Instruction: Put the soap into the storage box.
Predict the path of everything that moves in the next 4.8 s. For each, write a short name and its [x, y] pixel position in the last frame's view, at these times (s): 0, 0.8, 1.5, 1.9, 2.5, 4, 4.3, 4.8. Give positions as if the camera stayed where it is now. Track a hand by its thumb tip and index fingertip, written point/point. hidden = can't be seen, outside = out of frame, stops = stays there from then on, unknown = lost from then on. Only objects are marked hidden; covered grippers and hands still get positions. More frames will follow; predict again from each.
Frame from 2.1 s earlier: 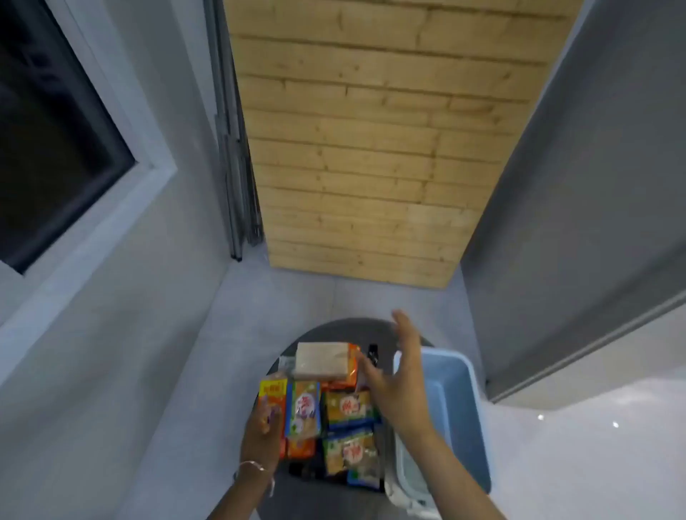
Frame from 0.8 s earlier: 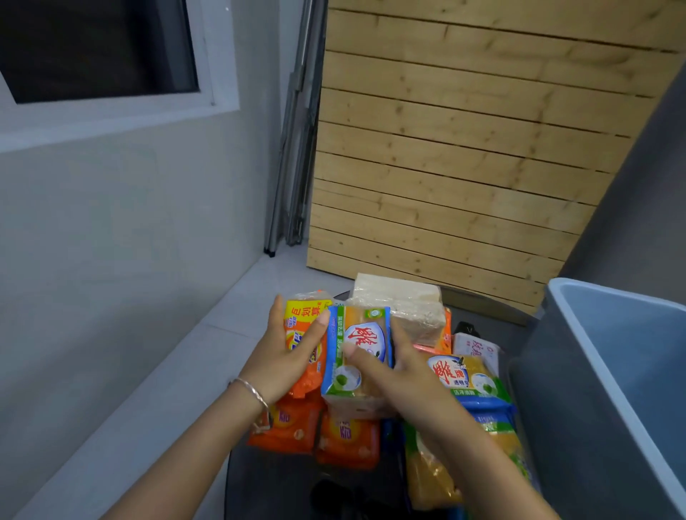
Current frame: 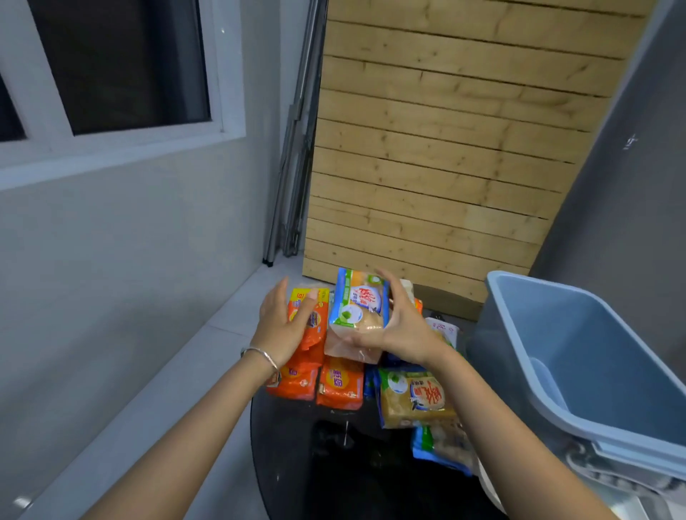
thick yellow soap pack with blue-green label: [358, 312] [613, 278] [515, 356] [518, 361] [542, 358] stops
orange Tide soap pack: [310, 319] [310, 319] [310, 319] [310, 319] [310, 319] [593, 300] [587, 333] [565, 361]
left hand: [322, 290]/[302, 276] [564, 254]/[560, 255] [509, 310]/[501, 287] [511, 310]/[501, 287] [335, 275]/[334, 266] [587, 306]/[571, 280] [573, 334]/[556, 318] [538, 355]/[544, 345]
right hand: [347, 342]/[372, 264] [605, 283]/[558, 287] [503, 341]/[497, 352] [504, 340]/[496, 356] [396, 294]/[398, 288] [605, 315]/[593, 290] [589, 342]/[585, 312] [560, 364]/[548, 351]

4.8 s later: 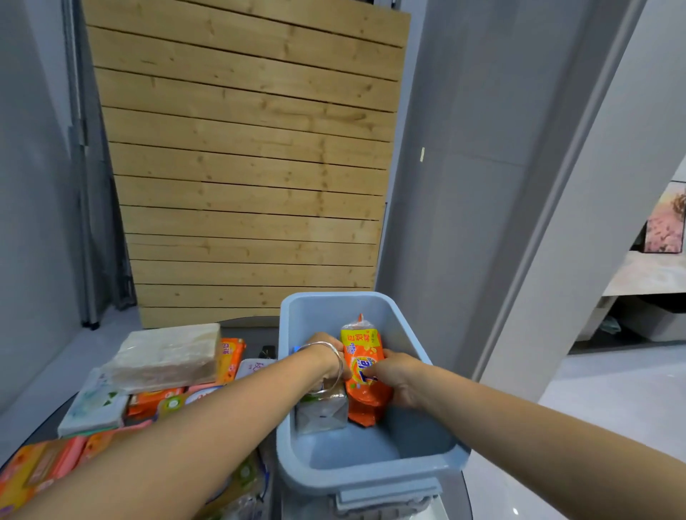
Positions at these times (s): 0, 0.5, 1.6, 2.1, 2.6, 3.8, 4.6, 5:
orange Tide soap pack: [366, 372] [355, 398] stops
yellow soap bar in blue-green wrapper: [234, 488] [234, 488] [196, 478] [145, 461] [297, 337] [323, 453] [316, 464] [316, 464]
yellow soap bar in blue-green wrapper: [191, 401] [191, 401] [191, 401] [191, 401] [191, 401] [191, 401] [201, 358] [314, 333]
left hand: [346, 372]/[351, 359] [286, 321]/[284, 285] outside/[183, 430] [133, 519]/[114, 433] [265, 347]/[244, 308] [288, 371]/[302, 358] [231, 384]/[188, 351] [324, 345]/[287, 319]
right hand: [364, 375]/[358, 363] [343, 322]/[348, 306] [172, 476]/[230, 412] [166, 415]/[211, 383] [324, 301]/[327, 313] [334, 435]/[343, 450] [321, 351]/[317, 347] [338, 310]/[343, 298]

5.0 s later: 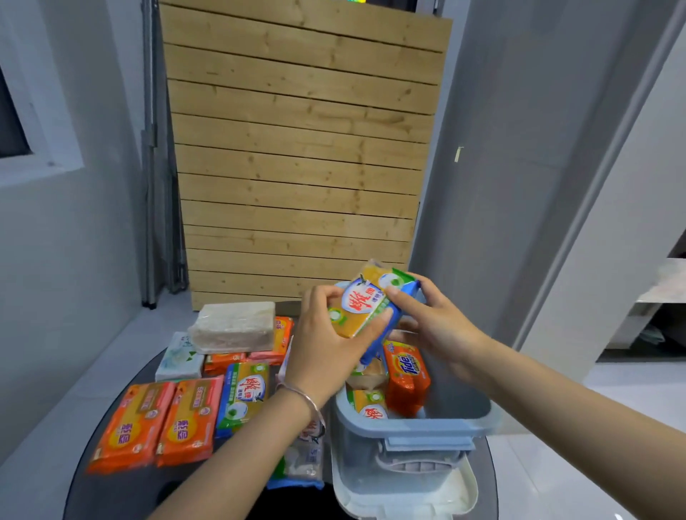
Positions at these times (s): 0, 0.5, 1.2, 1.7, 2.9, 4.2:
yellow soap bar in blue-green wrapper: [370, 302] [368, 388] [367, 399] stops
white soap bar in blue-green wrapper: [301, 456] [301, 456] [301, 456] [302, 438] [421, 386] [414, 409]
left hand: [378, 312]/[347, 292] [344, 336]/[355, 340] [308, 423]/[299, 372] [302, 480]/[306, 393] [383, 353]/[347, 299] [369, 346]/[345, 305]
right hand: [388, 287]/[390, 279] [368, 365]/[368, 355] [392, 329]/[385, 340] [377, 336]/[373, 346] [405, 375]/[403, 365] [376, 359]/[387, 399]

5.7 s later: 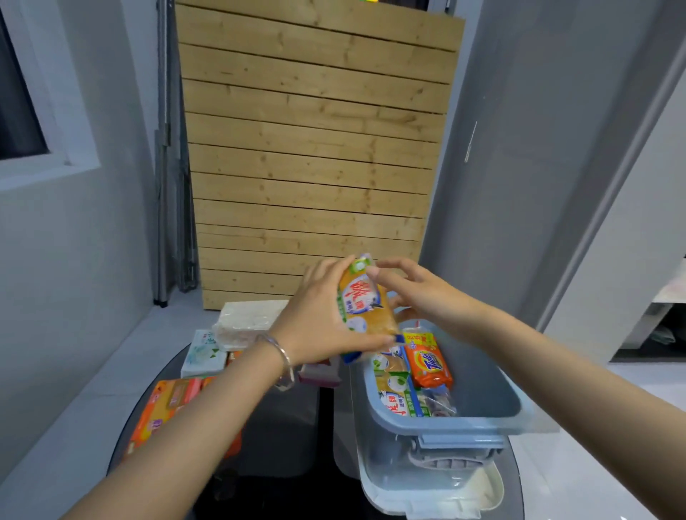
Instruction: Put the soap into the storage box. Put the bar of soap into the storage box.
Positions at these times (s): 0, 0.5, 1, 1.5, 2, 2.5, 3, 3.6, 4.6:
yellow soap bar in blue-green wrapper: [366, 306] [451, 354] [443, 394] [438, 400] [445, 408] stops
large cream soap block in clear wrap: [250, 323] [250, 323] [250, 323] [250, 323] [265, 323] [266, 324] [316, 275] [413, 308] [405, 335]
left hand: [393, 342]/[362, 250] [387, 330]/[363, 295] [376, 338]/[358, 300] [366, 334]/[351, 302] [274, 349]/[254, 299] [272, 341]/[260, 299] [324, 302]/[307, 254] [424, 326]/[407, 287] [394, 341]/[371, 278]
right hand: [367, 273]/[369, 265] [444, 339]/[435, 314] [439, 382]/[430, 368] [405, 369]/[406, 369] [350, 297]/[346, 300] [340, 313]/[342, 299] [397, 254]/[391, 255] [437, 287]/[430, 279] [420, 344]/[414, 283]

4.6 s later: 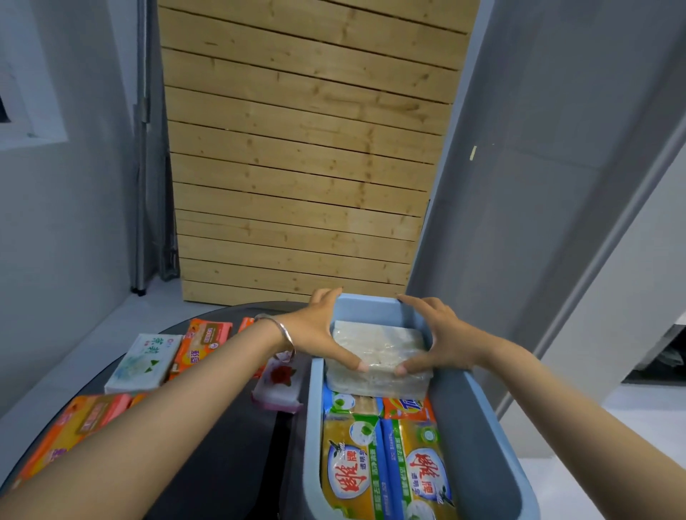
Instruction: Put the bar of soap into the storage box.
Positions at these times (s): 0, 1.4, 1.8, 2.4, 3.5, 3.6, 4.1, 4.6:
orange wrapped soap bar: [249, 328] [240, 325] [286, 298] [352, 452] [344, 503] stops
orange wrapped soap bar: [202, 345] [192, 321] [201, 298] [271, 357] [427, 459] [428, 463] [437, 500] outside
left hand: [363, 366]/[345, 285] [206, 356]/[210, 285] [234, 336]/[229, 248] [307, 391]/[285, 282] [343, 365]/[326, 326] [344, 365]/[326, 326] [335, 364]/[314, 333] [306, 378]/[293, 345]
right hand: [396, 370]/[396, 293] [246, 348]/[234, 281] [302, 347]/[290, 232] [350, 487]/[331, 378] [404, 410]/[405, 378] [408, 408]/[408, 368] [386, 430]/[391, 394] [377, 447]/[374, 400]

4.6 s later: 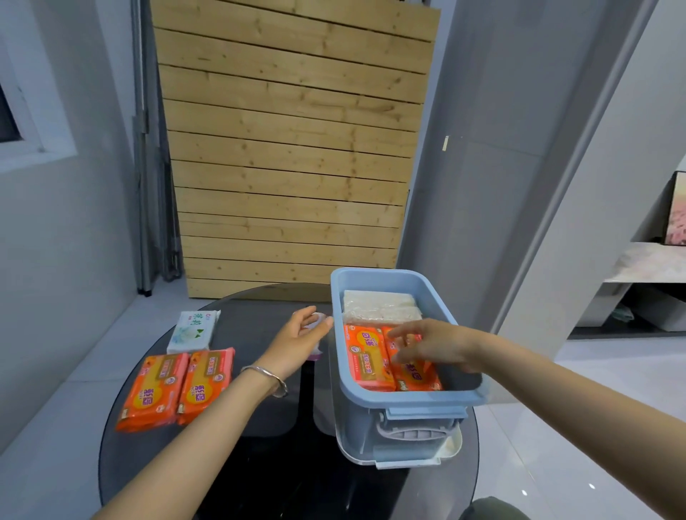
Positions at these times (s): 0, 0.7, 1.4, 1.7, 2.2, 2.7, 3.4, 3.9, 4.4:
pair of orange wrapped soap bars: [179, 387] [186, 387] [261, 296] [384, 303] [392, 340] [394, 350] stops
white and green wrapped soap bar: [194, 331] [194, 331] [194, 331] [194, 331] [194, 331] [194, 331] [199, 327] [276, 262] [387, 290]
left hand: [330, 319]/[315, 303] [163, 388]/[156, 389] [227, 295]/[218, 270] [356, 294]/[345, 268] [363, 295]/[361, 281] [370, 323]/[355, 293] [215, 343]/[179, 325] [288, 276]/[264, 244] [379, 308]/[387, 259]
right hand: [385, 355]/[379, 333] [195, 385]/[224, 375] [294, 285]/[297, 266] [413, 303]/[411, 290] [417, 333]/[405, 324] [401, 328]/[401, 313] [350, 316]/[343, 302] [403, 267]/[387, 268] [427, 262]/[404, 273]

